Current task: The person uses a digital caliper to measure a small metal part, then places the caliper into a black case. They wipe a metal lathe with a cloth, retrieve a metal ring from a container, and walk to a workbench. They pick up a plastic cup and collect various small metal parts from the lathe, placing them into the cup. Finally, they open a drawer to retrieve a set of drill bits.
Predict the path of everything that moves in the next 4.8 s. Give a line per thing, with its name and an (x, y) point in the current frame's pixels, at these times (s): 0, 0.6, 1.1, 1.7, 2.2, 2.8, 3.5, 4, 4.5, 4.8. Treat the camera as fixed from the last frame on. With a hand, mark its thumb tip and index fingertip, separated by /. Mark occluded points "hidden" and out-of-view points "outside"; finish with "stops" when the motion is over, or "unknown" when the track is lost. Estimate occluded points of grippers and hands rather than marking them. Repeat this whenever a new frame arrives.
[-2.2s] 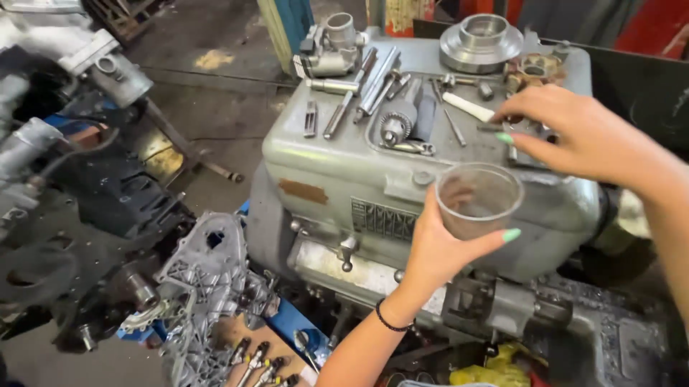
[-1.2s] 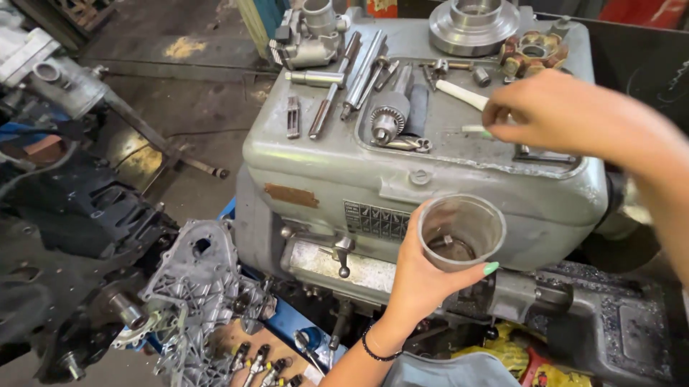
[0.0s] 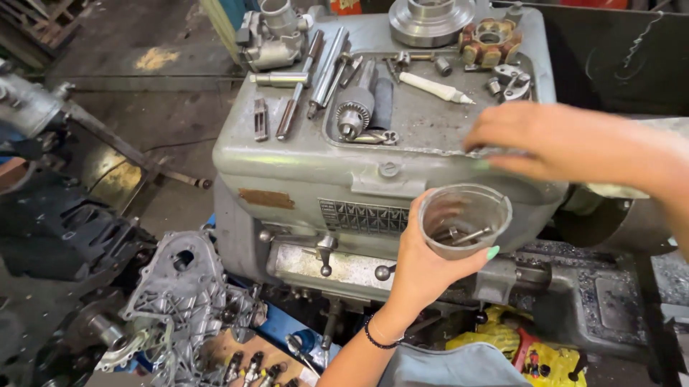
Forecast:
clear plastic cup: (464, 221) (470, 213) (449, 219) (433, 209) (458, 244) (465, 225) (473, 91) (474, 84) (468, 77) (470, 76)
thin steel rod: (473, 235) (476, 226) (458, 230) (443, 220) (459, 250) hidden hidden hidden hidden hidden
small steel socket: (442, 66) (442, 66) (445, 60) (415, 212) hidden hidden hidden hidden hidden hidden
small shiny nut: (403, 59) (403, 59) (403, 59) (403, 59) (425, 120) (461, 221) hidden hidden hidden hidden
dark metal sleeve: hidden hidden (511, 110) (511, 110) (511, 110) (511, 110) (511, 110) (497, 78) (480, 41) hidden
left hand: (490, 250)/(442, 188) (496, 244)/(448, 183) (477, 251)/(429, 192) (460, 236)/(413, 185) (472, 279)/(434, 209) (485, 257)/(438, 194) (494, 126)/(446, 59) (491, 107)/(457, 51) (485, 106)/(449, 49) (485, 105)/(451, 47)
right hand: (490, 170)/(469, 149) (511, 158)/(499, 142) (470, 64)/(450, 53) (437, 178)/(400, 172) (423, 50)/(403, 50) (479, 224)/(451, 212) (540, 59)/(518, 41) (513, 132)/(511, 113) (502, 57)/(488, 29) (518, 73)/(503, 54)

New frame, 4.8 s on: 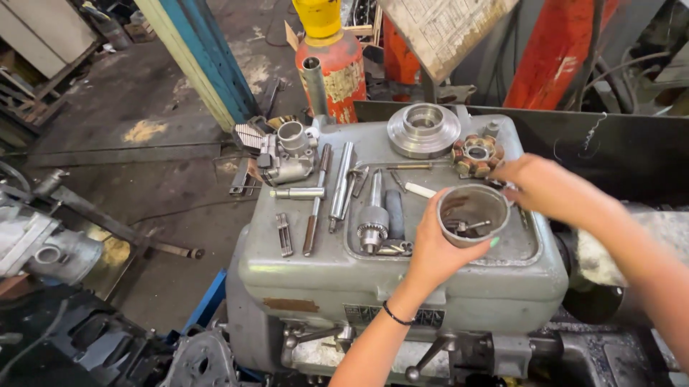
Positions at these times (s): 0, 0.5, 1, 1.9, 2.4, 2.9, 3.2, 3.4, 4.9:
long rusty bolt: (410, 166) (410, 166) (410, 166) (410, 172) (429, 188) (462, 215) stops
left hand: (489, 241)/(453, 190) (491, 240)/(451, 187) (492, 246)/(421, 189) (433, 234)/(419, 211) (439, 237)/(424, 210) (423, 238)/(416, 212) (413, 246)/(405, 218) (416, 244)/(407, 219) (467, 245)/(434, 218)
right hand: (504, 193)/(490, 176) (485, 201)/(482, 191) (464, 202)/(449, 191) (429, 182)/(425, 167) (492, 155)/(480, 142) (471, 201)/(452, 191) (448, 171)/(438, 168) (425, 187)/(422, 181) (374, 177)/(361, 176)

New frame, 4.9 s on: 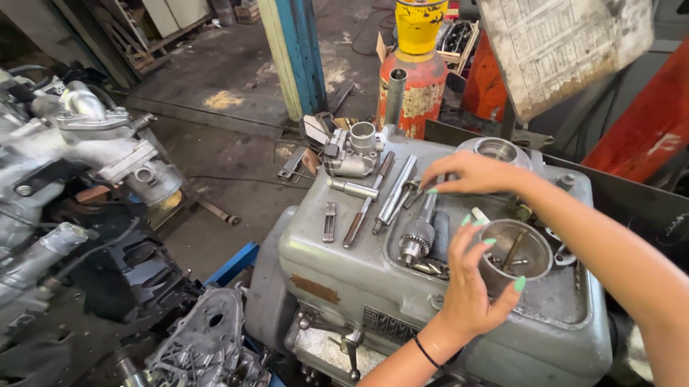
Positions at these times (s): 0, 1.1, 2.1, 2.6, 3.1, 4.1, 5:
clear plastic cup: (512, 256) (512, 256) (515, 253) (495, 315) outside outside outside
long rusty bolt: (514, 249) (512, 249) (504, 248) (489, 310) outside outside (461, 386)
fluted steel end mill: (428, 268) (428, 268) (428, 268) (428, 268) (428, 268) (409, 252) (453, 273)
short pointed steel bit: (412, 197) (448, 176) hidden hidden hidden hidden hidden
left hand: (517, 281)/(490, 244) (535, 287)/(493, 240) (532, 285)/(478, 220) (519, 361)/(449, 266) outside outside outside
right hand: (434, 192)/(421, 188) (457, 188)/(448, 175) (517, 314)/(514, 296) outside/(551, 290) outside (422, 258)/(422, 249) (471, 278)/(471, 272)

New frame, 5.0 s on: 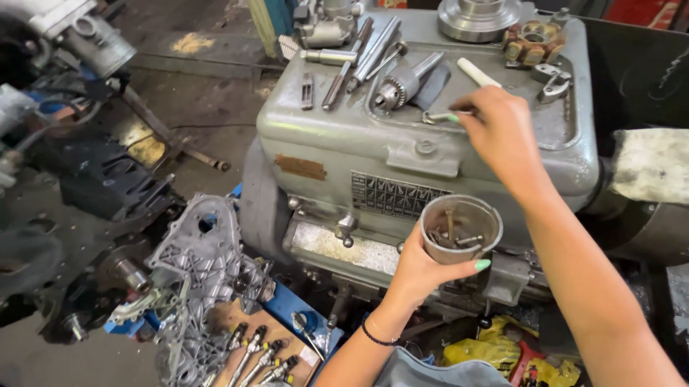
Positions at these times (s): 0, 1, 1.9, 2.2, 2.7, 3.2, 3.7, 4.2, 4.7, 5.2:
clear plastic cup: (460, 229) (459, 209) (465, 187) (468, 199) (481, 241) (479, 241) (477, 224) (471, 237) (470, 222) (482, 221)
long rusty bolt: (450, 225) (450, 205) (456, 183) (461, 203) (469, 235) (469, 233) hidden hidden hidden hidden
silver metal bracket with holes: (553, 81) (553, 81) (553, 81) (553, 81) (553, 81) (544, 78) (470, 224) (464, 234) (462, 220) (478, 231)
fluted steel end mill: (439, 117) (464, 220) (462, 199) hidden hidden hidden hidden hidden hidden hidden
short steel cutter bit: hidden (426, 115) (461, 109) (462, 198) hidden hidden hidden hidden hidden hidden
dark flat metal bar: hidden hidden hidden hidden (523, 58) (523, 58) (523, 58) (520, 64) (517, 69) (509, 200)
left hand: (486, 269)/(456, 214) (482, 240)/(458, 192) (484, 217)/(463, 173) (488, 231)/(470, 182) (495, 279)/(479, 221) (497, 276)/(481, 220) (497, 263)/(478, 203) (489, 272)/(469, 216) (491, 258)/(472, 204) (502, 259)/(486, 200)
right hand: (458, 120)/(456, 111) (455, 118)/(418, 119) (462, 113)/(454, 107) (489, 192)/(467, 194) (562, 95)/(561, 57) (523, 102)/(555, 69) (504, 219)/(471, 185) (524, 80)/(516, 81) (548, 56)/(543, 52) (520, 191)/(503, 187)

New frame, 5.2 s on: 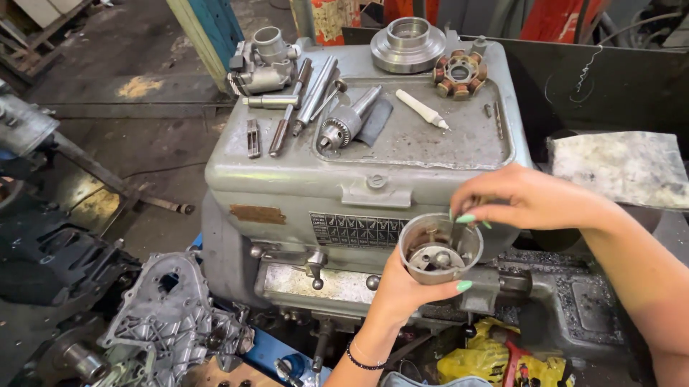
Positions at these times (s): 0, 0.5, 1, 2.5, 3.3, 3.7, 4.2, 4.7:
clear plastic cup: (439, 249) (440, 253) (434, 250) (481, 85) (506, 109) hidden hidden hidden
silver metal bracket with holes: (437, 259) (436, 262) (432, 259) (476, 92) (503, 113) hidden hidden hidden
dark flat metal bar: (459, 230) (458, 245) (453, 242) (494, 77) hidden hidden hidden hidden
small metal pin: (488, 110) (473, 155) (456, 204) hidden hidden hidden hidden hidden
twist drill bit: hidden hidden hidden (570, 83) (579, 334) outside outside hidden
left hand: (464, 286)/(440, 226) (464, 289)/(441, 229) (460, 285)/(436, 227) (498, 118)/(455, 80) (577, 351)/(581, 327) outside outside unknown
right hand: (469, 215)/(454, 212) (490, 112)/(481, 96) (457, 207)/(444, 192) (580, 107)/(570, 95) (619, 354)/(621, 349) outside outside unknown

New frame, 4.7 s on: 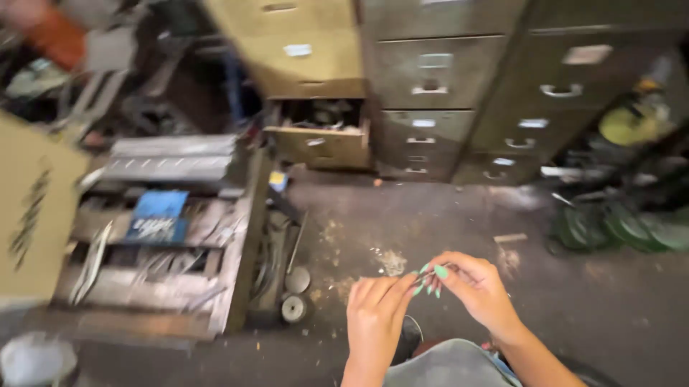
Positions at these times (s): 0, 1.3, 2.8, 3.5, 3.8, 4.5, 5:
twist drill bit: (428, 273) (612, 120) (536, 171) (535, 169) (534, 167) (516, 136) (441, 140)
olive metal cabinet drawer: (501, 170) (501, 170) (543, 202) (561, 170) stops
blue Irwin drill bit case: hidden hidden (535, 160) (514, 173) (518, 174) (533, 136) (462, 159)
left hand: (417, 295)/(417, 285) (596, 122)/(597, 123) (526, 174)/(528, 172) (526, 175)/(527, 172) (525, 173)/(525, 171) (508, 139)/(509, 137) (432, 151)/(430, 148)
right hand: (440, 277)/(429, 278) (565, 160)/(564, 154) (519, 224)/(523, 221) (520, 184)/(509, 166) (522, 177)/(514, 166) (534, 141)/(513, 128) (457, 162)/(428, 161)

